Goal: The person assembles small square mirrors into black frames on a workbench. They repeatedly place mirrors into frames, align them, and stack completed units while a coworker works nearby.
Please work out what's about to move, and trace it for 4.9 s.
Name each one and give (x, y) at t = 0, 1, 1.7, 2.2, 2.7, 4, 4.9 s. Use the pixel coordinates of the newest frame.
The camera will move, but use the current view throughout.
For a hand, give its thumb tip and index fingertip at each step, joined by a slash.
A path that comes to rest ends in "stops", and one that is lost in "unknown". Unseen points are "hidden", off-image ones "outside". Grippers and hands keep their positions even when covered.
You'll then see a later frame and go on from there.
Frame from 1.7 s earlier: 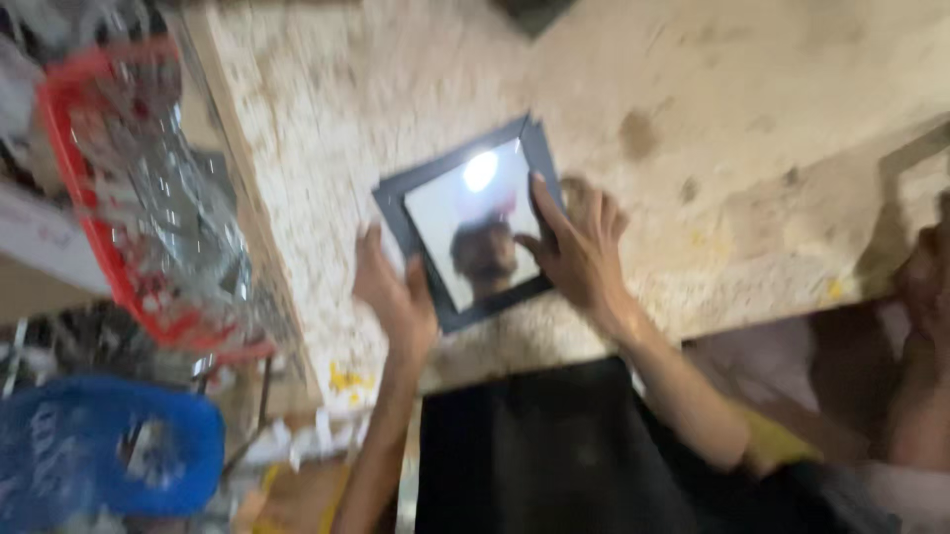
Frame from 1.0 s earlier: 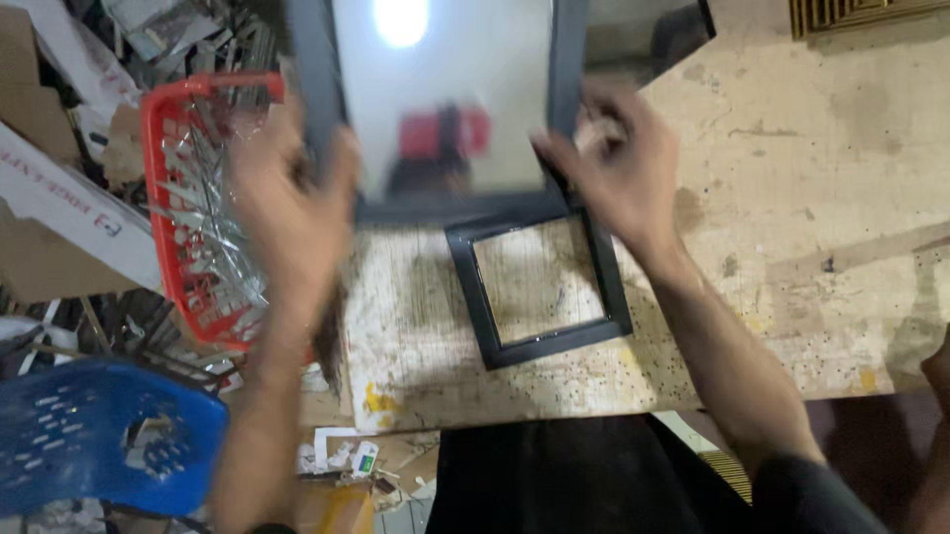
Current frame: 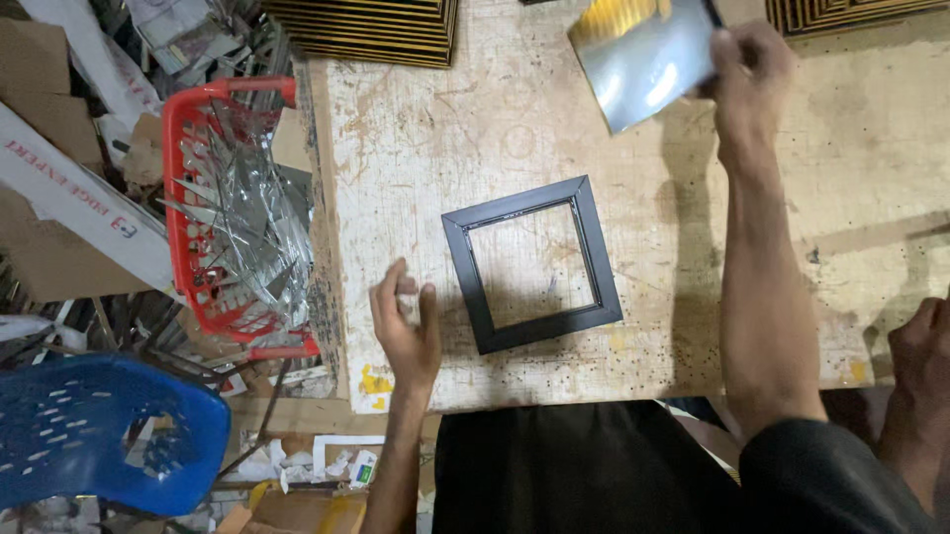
black square frame: (531, 264) (531, 259) (522, 276) (447, 137) outside stops
square mirror pane: (647, 56) (531, 260) (517, 283) (468, 154) outside hidden hidden
black square frame: hidden (814, 220) (814, 220) (814, 220) (844, 238) (510, 238) (506, 240)
square mirror pane: hidden hidden hidden hidden hidden (589, 63) (512, 241)
left hand: (429, 287)/(403, 263) (478, 290)/(457, 253) (473, 303)/(425, 274) unknown
right hand: (730, 29)/(730, 33) (584, 294)/(599, 257) (584, 301)/(604, 258) unknown

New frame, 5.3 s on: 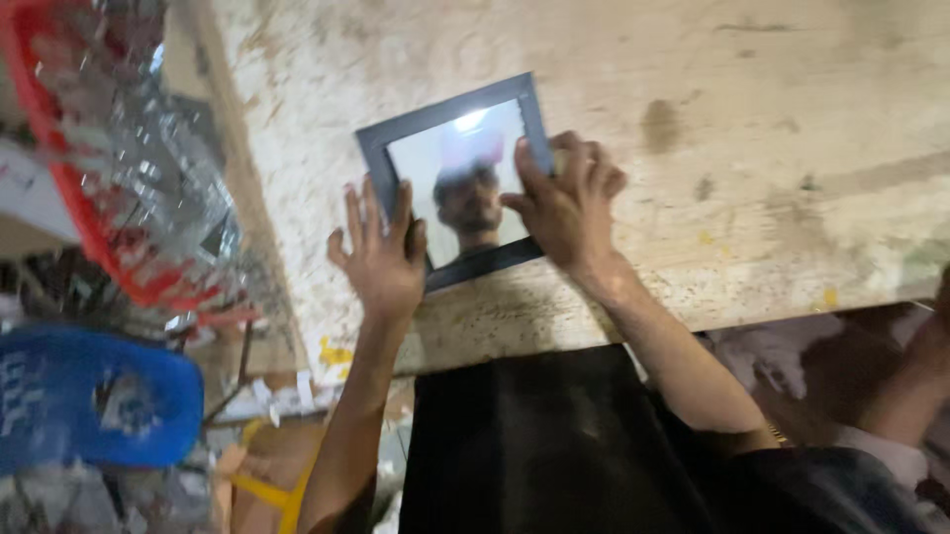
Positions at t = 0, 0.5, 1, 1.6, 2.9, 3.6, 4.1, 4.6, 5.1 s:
black square frame: (457, 181) (459, 184) (395, 64) outside hidden hidden hidden hidden hidden
square mirror pane: (460, 182) (461, 182) (400, 66) outside hidden hidden hidden hidden hidden
stack of framed mirrors: outside outside outside outside outside (352, 129) (365, 126) (411, 165) (372, 166)
left hand: (422, 222)/(402, 183) (423, 221)/(390, 185) (312, 132)/(280, 106) outside unknown
right hand: (499, 200)/(516, 147) (511, 211)/(535, 146) (507, 107)/(531, 27) outside (389, 71)/outside (449, 155)/(418, 59) (484, 163)/(471, 49) (508, 211)/(498, 117) (484, 205)/(461, 151)

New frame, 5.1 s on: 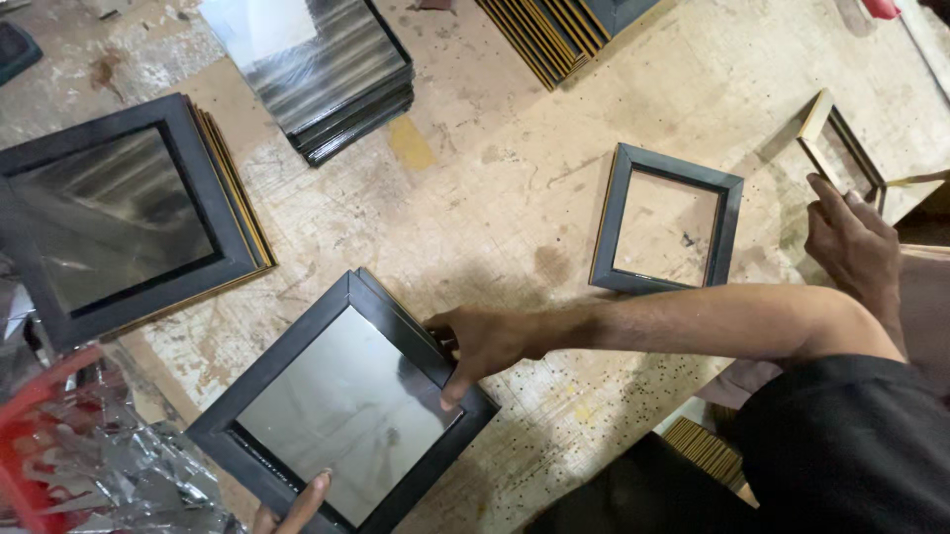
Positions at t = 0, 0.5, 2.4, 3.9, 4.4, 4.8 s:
stack of framed mirrors: (119, 220) (119, 220) (129, 335) (310, 371) (322, 344) (270, 340)
left hand: (324, 478)/(316, 455) outside outside outside (451, 435)/(410, 419) (402, 395)/(390, 395)
right hand: (451, 408)/(412, 365) (376, 268)/(354, 222) (343, 179)/(351, 194) (456, 274)/(429, 263) (477, 395)/(457, 364) (442, 389)/(430, 336)

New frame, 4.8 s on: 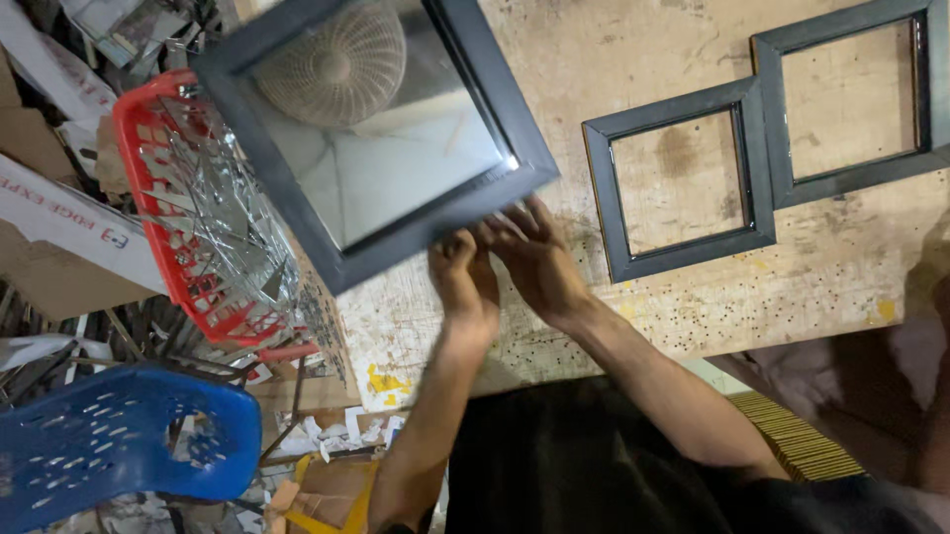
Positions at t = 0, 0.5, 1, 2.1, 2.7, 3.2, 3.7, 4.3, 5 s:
stack of framed mirrors: hidden (362, 129) (340, 62) (312, 34) stops
stack of framed mirrors: (374, 119) (298, 38) (290, 7) outside stops
black square frame: (678, 179) (678, 179) (678, 179) (665, 175) (470, 249) (450, 271) stops
black square frame: (857, 98) (857, 98) (857, 98) (840, 114) (634, 218) (615, 221) (615, 221) (615, 221) (599, 221)
square mirror pane: hidden hidden hidden hidden hidden hidden outside (749, 240) (604, 226)
left hand: (469, 229)/(458, 226) (373, 127)/(396, 128) (342, 29)/(367, 44) (658, 284)/(660, 236) (502, 332)/(494, 304) (545, 245)/(524, 201) outside (626, 299)/(628, 275) (537, 273)/(526, 228)
right hand: (510, 239)/(519, 188) (498, 218)/(501, 190) (489, 222)/(493, 197) (881, 107)/(935, 57) (693, 222)/(716, 185) (756, 219)/(753, 206) (761, 249)/(744, 234) (766, 278)/(834, 213) (637, 247)/(674, 190)

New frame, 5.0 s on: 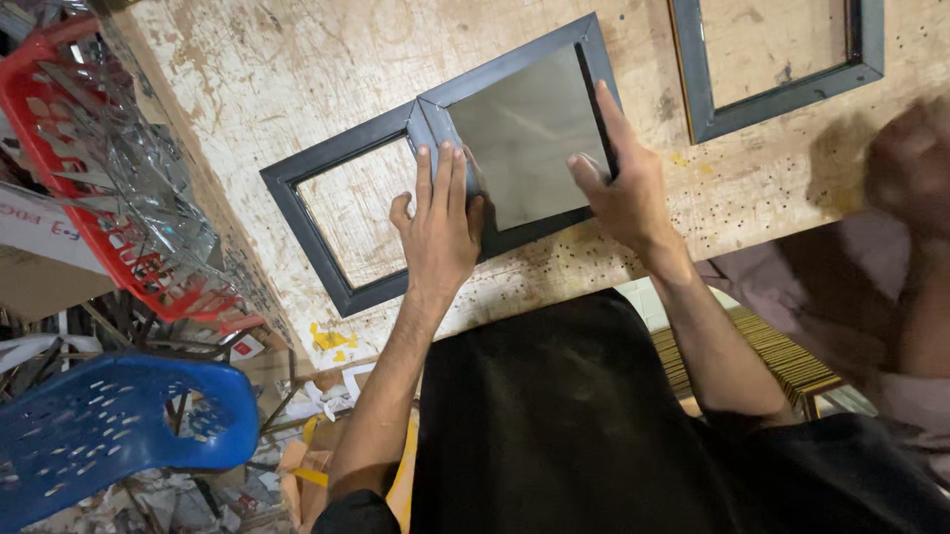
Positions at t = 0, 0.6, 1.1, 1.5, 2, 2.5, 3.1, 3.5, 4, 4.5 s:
black square frame: (364, 211) (364, 211) (364, 211) (364, 211) (374, 200) (370, 196) (364, 192) (366, 189) (314, 190) (495, 156)
black square frame: (525, 136) (523, 135) (525, 133) (525, 133) (525, 133) (525, 133) (525, 133) (523, 134) (522, 135) (495, 169)
square mirror pane: hidden hidden outside (522, 151) (378, 200) (375, 192) (366, 187) (367, 187) (318, 191) (497, 156)
left hand: (476, 204)/(454, 156) (463, 15)/outside outside (432, 240)/(417, 221) (338, 237)/(305, 207) (341, 235)/(313, 207) (353, 242)/(304, 208) (330, 243)/(286, 235) (309, 264)/(263, 257) (454, 199)/(412, 188)
right hand: (572, 161)/(603, 91) (594, 147)/(605, 107) (643, 137)/(612, 114) (553, 183)/(588, 107) (421, 216)/(429, 138) (417, 212)/(406, 168) (425, 239)/(415, 186) (595, 132)/(638, 71) (586, 138)/(622, 88) (545, 152)/(573, 101)

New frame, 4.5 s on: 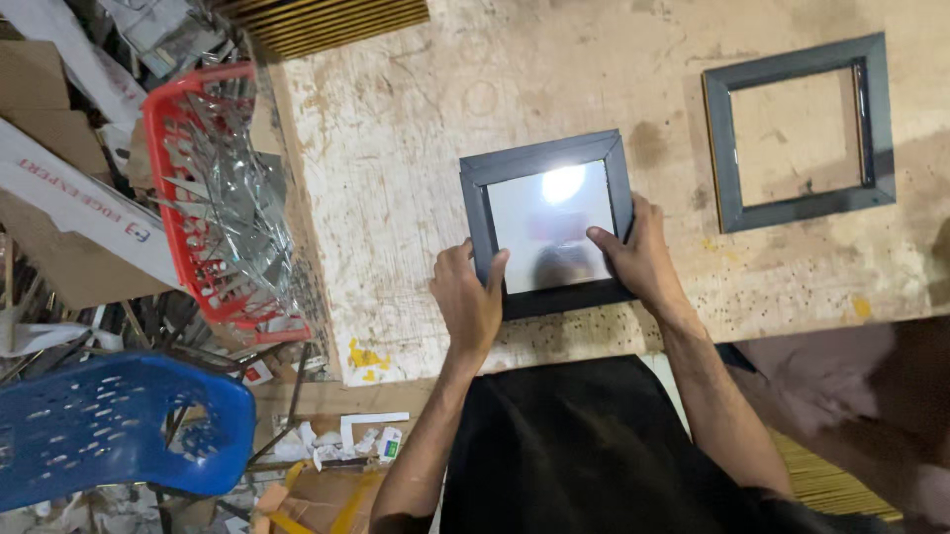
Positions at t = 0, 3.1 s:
left hand: (505, 257)/(469, 242) (376, 260)/(349, 245)
right hand: (591, 230)/(622, 192) (810, 115)/(800, 67)

